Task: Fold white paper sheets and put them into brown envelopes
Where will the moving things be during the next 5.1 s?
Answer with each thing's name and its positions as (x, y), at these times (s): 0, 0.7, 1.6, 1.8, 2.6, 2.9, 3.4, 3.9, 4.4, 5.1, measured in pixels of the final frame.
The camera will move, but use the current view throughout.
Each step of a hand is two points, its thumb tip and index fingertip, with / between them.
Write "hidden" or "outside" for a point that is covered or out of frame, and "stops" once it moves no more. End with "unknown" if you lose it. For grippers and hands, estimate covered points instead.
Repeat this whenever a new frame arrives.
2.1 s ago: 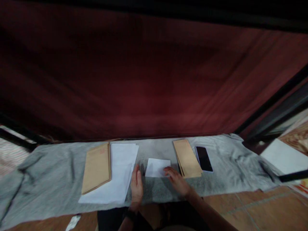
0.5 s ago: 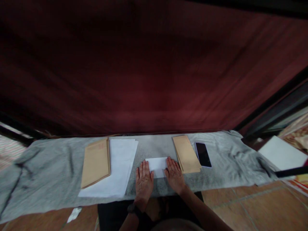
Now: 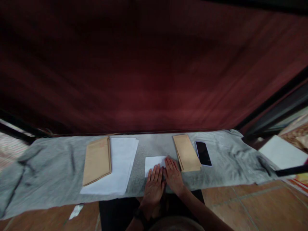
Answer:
left hand: (161, 181)/(163, 169) (154, 183)/(152, 171) (167, 167)/(168, 158) (162, 167)/(162, 157) (156, 169)/(153, 159) (157, 172)/(150, 159) (150, 172)/(147, 161) (162, 182)/(160, 169) (158, 185)/(159, 171) (165, 178)/(167, 166)
right hand: (165, 170)/(164, 161) (167, 183)/(166, 170) (167, 184)/(163, 175) (167, 183)/(164, 173) (162, 168)/(163, 159) (166, 170)/(165, 160) (168, 172)/(167, 161) (168, 172)/(167, 161) (166, 183)/(163, 172) (170, 186)/(166, 175)

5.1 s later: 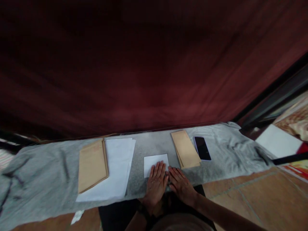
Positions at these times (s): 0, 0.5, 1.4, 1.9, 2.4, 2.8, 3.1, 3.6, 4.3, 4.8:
left hand: (165, 177)/(166, 165) (155, 170)/(154, 159) (161, 178)/(162, 166) (160, 179)/(160, 166) (150, 177)/(157, 166) (150, 177)/(159, 166) (150, 178)/(158, 168) (144, 180)/(152, 171) (163, 167)/(163, 157) (156, 179)/(156, 166)
right hand: (171, 184)/(166, 173) (165, 173)/(162, 164) (164, 169)/(164, 158) (165, 172)/(167, 161) (166, 175)/(165, 164) (164, 177)/(161, 166) (162, 178)/(158, 168) (167, 174)/(160, 169) stops

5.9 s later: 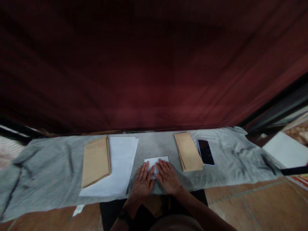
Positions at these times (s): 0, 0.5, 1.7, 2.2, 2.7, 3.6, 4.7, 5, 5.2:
left hand: (151, 179)/(154, 167) (150, 178)/(153, 167) (145, 167)/(145, 169) (147, 168)/(148, 171) (145, 172)/(146, 161) (153, 175)/(158, 164) (153, 173)/(152, 161) (151, 172)/(148, 161) (149, 172)/(147, 161)
right hand: (159, 174)/(156, 164) (165, 176)/(163, 164) (169, 162)/(166, 163) (170, 162)/(168, 153) (161, 175)/(157, 166) (166, 175)/(167, 163) (163, 174)/(164, 162) (164, 173)/(166, 161) (166, 173)/(167, 161)

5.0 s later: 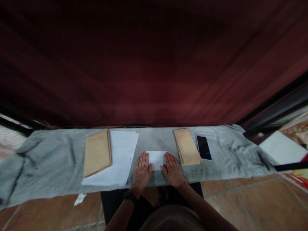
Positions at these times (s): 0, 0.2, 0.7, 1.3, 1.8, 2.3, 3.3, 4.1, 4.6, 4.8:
left hand: (150, 165)/(148, 154) (149, 165)/(146, 155) (155, 173)/(156, 161) (147, 177)/(146, 166) (154, 180)/(155, 168) (156, 170)/(158, 157) (154, 163)/(155, 153) (154, 173)/(154, 162) (154, 177)/(158, 167) (154, 178)/(155, 167)
right hand: (163, 167)/(165, 156) (164, 166)/(166, 155) (159, 171)/(157, 160) (167, 177)/(166, 164) (161, 179)/(160, 167) (160, 169)/(158, 159) (161, 163)/(160, 153) (161, 174)/(159, 163) (161, 178)/(158, 166) (162, 179)/(159, 168)

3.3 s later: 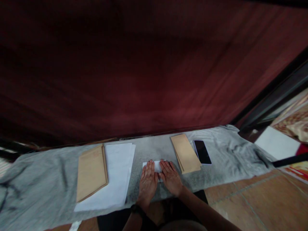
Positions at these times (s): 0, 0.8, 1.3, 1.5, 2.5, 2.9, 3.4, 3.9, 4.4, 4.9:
folded white paper sheet: (155, 171) (154, 171) (155, 172) (155, 171) (155, 172) (152, 163) (155, 174) stops
left hand: (153, 175)/(153, 163) (155, 186)/(153, 174) (155, 191)/(158, 179) (154, 192)/(155, 179) (150, 195)/(148, 182) (146, 196)/(142, 182) (160, 192)/(158, 179) (156, 183)/(157, 170) (151, 180)/(146, 168) (152, 185)/(152, 173)
right hand: (161, 174)/(159, 164) (162, 186)/(159, 175) (162, 191)/(158, 178) (163, 193)/(159, 180) (162, 162)/(159, 163) (162, 166)/(160, 168) (166, 186)/(159, 181) (157, 183)/(155, 171) (164, 176)/(163, 165) (161, 183)/(158, 172)

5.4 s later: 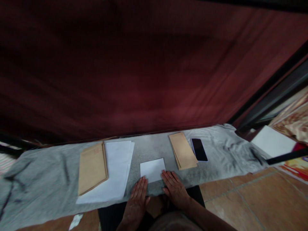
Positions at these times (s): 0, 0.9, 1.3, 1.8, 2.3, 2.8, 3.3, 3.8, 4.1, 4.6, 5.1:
left hand: (147, 194)/(148, 181) (152, 183)/(154, 172) (152, 175)/(151, 164) (151, 173)/(145, 163) (150, 174)/(146, 164) (156, 179)/(155, 167) (161, 188)/(158, 175) (154, 191)/(150, 178) (154, 190)/(148, 178) (164, 181)/(159, 168) (154, 180)/(148, 169)
right hand: (164, 188)/(161, 175) (159, 180)/(155, 170) (159, 173)/(157, 163) (160, 172)/(160, 161) (156, 179)/(153, 169) (161, 181)/(158, 170) (162, 184)/(158, 174) (166, 186)/(162, 174) (167, 184)/(163, 174) (168, 185)/(163, 175) (163, 182)/(159, 171)

